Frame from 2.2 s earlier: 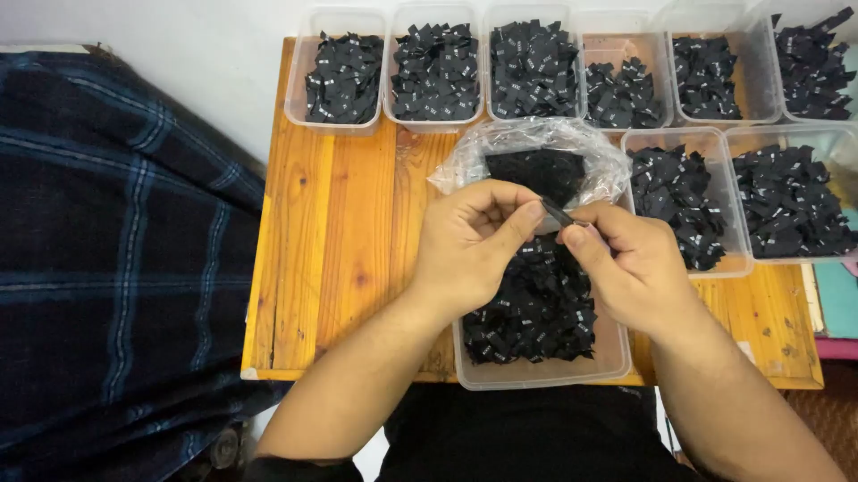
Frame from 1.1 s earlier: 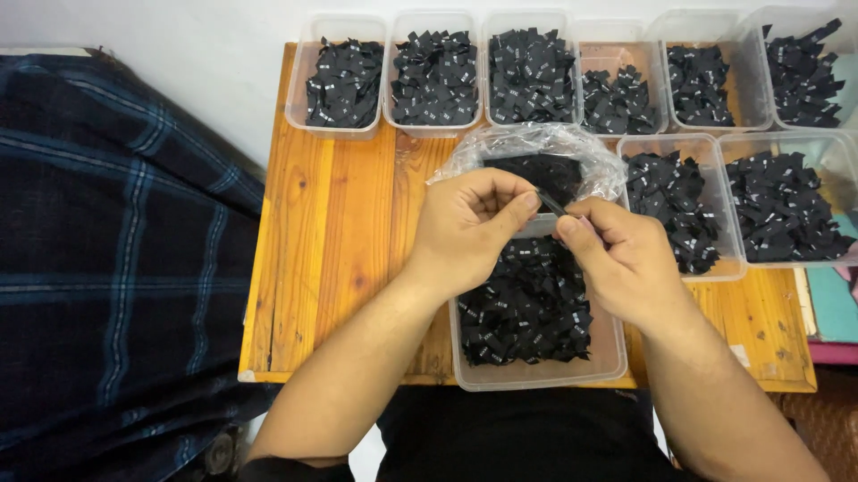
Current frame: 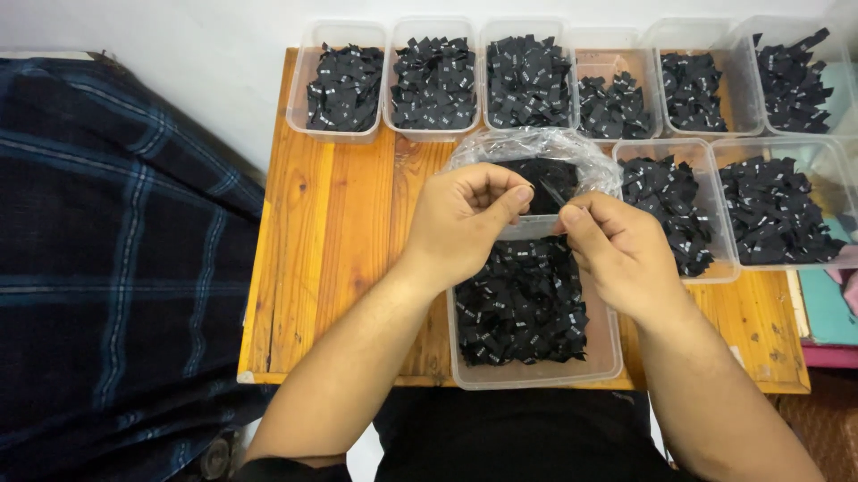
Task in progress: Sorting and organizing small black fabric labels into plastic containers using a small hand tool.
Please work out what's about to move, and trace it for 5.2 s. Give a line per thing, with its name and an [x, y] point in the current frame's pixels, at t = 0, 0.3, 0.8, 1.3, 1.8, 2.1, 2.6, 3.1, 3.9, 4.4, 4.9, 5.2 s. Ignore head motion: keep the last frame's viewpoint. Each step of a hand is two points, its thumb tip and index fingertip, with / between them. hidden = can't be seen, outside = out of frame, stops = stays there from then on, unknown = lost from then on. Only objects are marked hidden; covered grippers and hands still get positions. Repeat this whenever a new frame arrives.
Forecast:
pink-handled thread snips: [566, 209] [575, 207] [609, 197] [620, 205] [623, 191] [645, 188] [639, 180] [584, 173] [600, 191] [569, 193] stops
small black fabric label: [531, 187] [532, 182] [520, 188] [541, 199] [559, 209] [579, 203] [576, 212] [530, 164] [550, 200] [533, 173] stops
left hand: [525, 187]/[530, 188] [525, 187]/[530, 179] [511, 189]/[516, 167] [537, 220]/[536, 176] [520, 208]/[525, 184] [517, 202]/[522, 190] [564, 210]/[590, 195] [523, 172]/[528, 164] [542, 197]/[547, 193] [530, 175]/[531, 167] stops
right hand: [571, 212]/[556, 239] [578, 214]/[565, 227] [599, 204]/[595, 157] [580, 211]/[572, 200] [582, 200]/[582, 203] [602, 197]/[604, 206] [591, 198]/[597, 211] [580, 186]/[567, 170] [560, 198]/[563, 190] [571, 193]/[549, 191] [565, 196]/[553, 204] [565, 195]/[555, 206]

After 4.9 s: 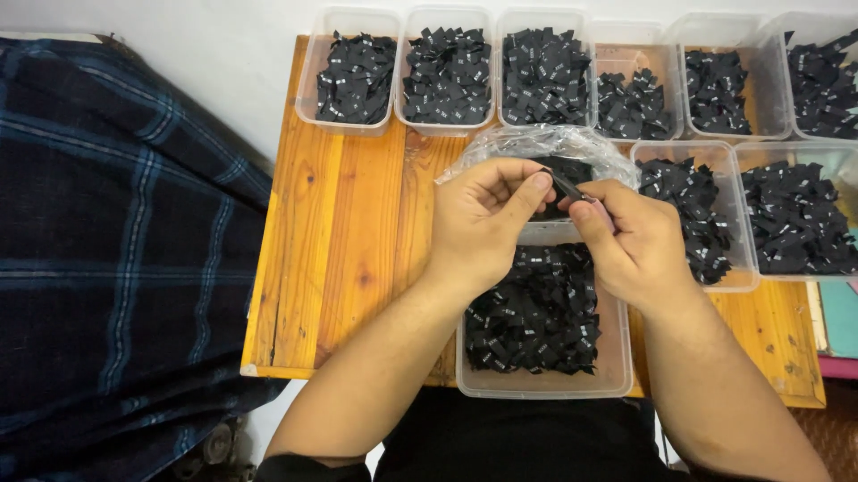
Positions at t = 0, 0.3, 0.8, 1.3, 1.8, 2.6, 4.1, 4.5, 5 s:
pink-handled thread snips: [582, 198] [583, 200] [583, 198] [581, 200] [590, 197] [608, 202] [605, 220] [645, 194] [605, 65]
small black fabric label: [547, 170] [549, 170] [543, 168] [544, 169] [542, 166] [562, 200] [571, 197] [587, 195] hidden
left hand: [546, 174]/[547, 171] [545, 174]/[546, 171] [541, 173]/[546, 171] [543, 176]/[546, 176] [541, 174]/[547, 172] [565, 202]/[573, 183] [565, 192]/[567, 201] [577, 195]/[580, 195] [530, 300]/[531, 304]
right hand: [579, 196]/[567, 204] [580, 195]/[569, 206] [581, 193]/[567, 204] [578, 197]/[568, 208] [589, 191]/[573, 196] [568, 208]/[575, 193] [591, 206]/[583, 188] [598, 196]/[605, 185] [583, 82]/[619, 104]

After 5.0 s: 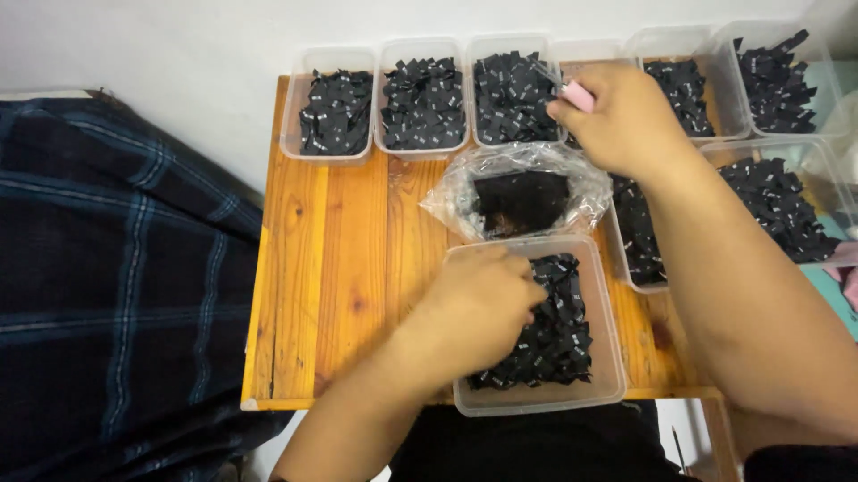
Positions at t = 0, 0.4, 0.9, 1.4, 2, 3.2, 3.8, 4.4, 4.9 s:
pink-handled thread snips: [567, 88] [563, 85] [633, 166] [590, 232] [595, 221] [569, 224] stops
small black fabric label: hidden hidden hidden [530, 233] [547, 236] [518, 202] stops
left hand: [519, 314]/[521, 318] [505, 302]/[520, 314] [508, 269]/[534, 252] [513, 230]/[521, 190] [540, 236]/[540, 219] [517, 208]/[516, 197] [519, 209]/[518, 202] [518, 208]/[519, 198] [523, 211]/[524, 196]
right hand: [549, 105]/[584, 123] [551, 95]/[560, 113] [585, 183]/[570, 182] [544, 240]/[549, 242] [546, 231]/[543, 226] [565, 228]/[559, 215] stops

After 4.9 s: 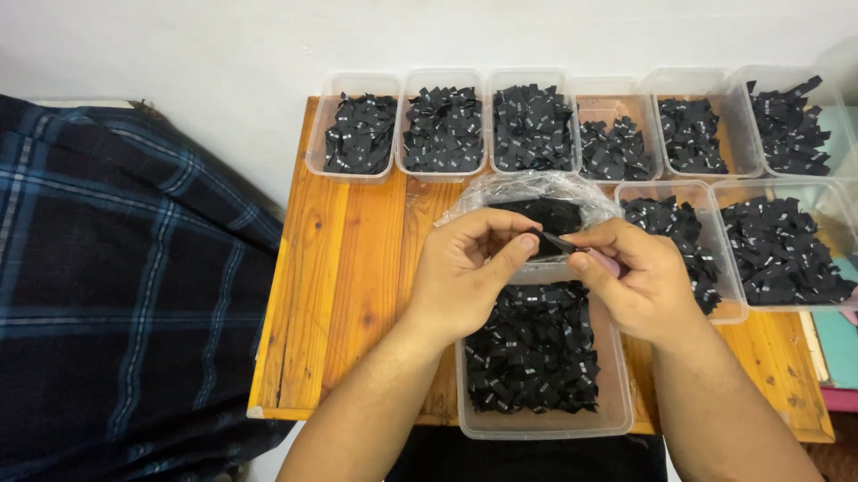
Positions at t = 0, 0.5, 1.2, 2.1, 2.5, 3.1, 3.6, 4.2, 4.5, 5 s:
left hand: [535, 237]/[537, 223] [534, 235]/[537, 217] [532, 232]/[534, 221] [520, 232]/[521, 201] [526, 235]/[524, 227] [525, 232]/[511, 211] stops
right hand: [576, 254]/[569, 242] [578, 251]/[571, 238] [579, 251]/[561, 241] [583, 233]/[563, 222] [574, 248]/[562, 234] stops

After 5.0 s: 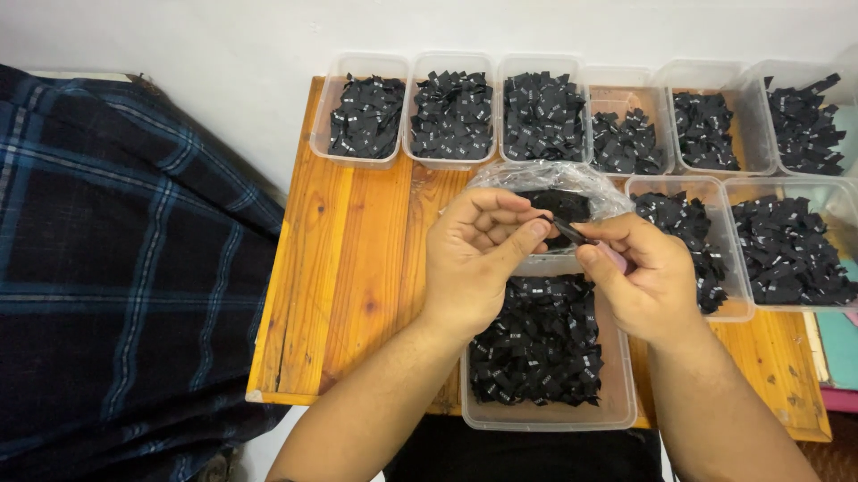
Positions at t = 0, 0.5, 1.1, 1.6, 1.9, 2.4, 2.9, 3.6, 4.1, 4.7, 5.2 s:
pink-handled thread snips: [587, 241] [587, 244] [590, 242] [589, 246] [589, 246] [588, 244] [607, 227] [628, 230] [632, 229] [648, 236] hidden
small black fabric label: [544, 217] [545, 219] [545, 220] [549, 223] [553, 226] [555, 226] [544, 220] [568, 232] [573, 233] [588, 234] hidden
left hand: [543, 225]/[526, 205] [543, 226]/[528, 207] [546, 228]/[530, 207] [548, 229]/[532, 210] [552, 231]/[538, 213] [553, 232]/[540, 214] [541, 225]/[537, 206] [560, 241]/[559, 205] [554, 228]/[547, 198] [515, 273]/[524, 259] [499, 301]/[541, 302]
right hand: [583, 246]/[579, 230] [583, 247]/[578, 233] [588, 246]/[583, 233] [584, 250]/[580, 236] [582, 250]/[578, 236] [587, 246]/[581, 234] [586, 237]/[594, 211] [585, 229]/[586, 211] [589, 231]/[593, 227] [626, 230]/[631, 253] unknown

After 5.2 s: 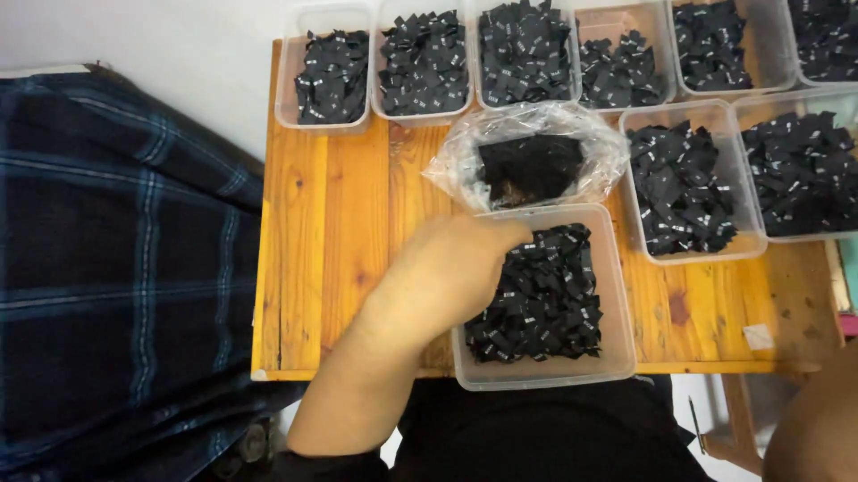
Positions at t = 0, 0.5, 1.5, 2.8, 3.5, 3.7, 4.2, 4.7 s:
pink-handled thread snips: hidden hidden [586, 248] [564, 183] [567, 203] stops
small black fabric label: hidden hidden [552, 239] [521, 180] [516, 189] stops
left hand: [476, 257]/[523, 254] [501, 246]/[518, 255] [549, 242]/[545, 197] [522, 181]/[517, 170] [525, 195]/[519, 177] stops

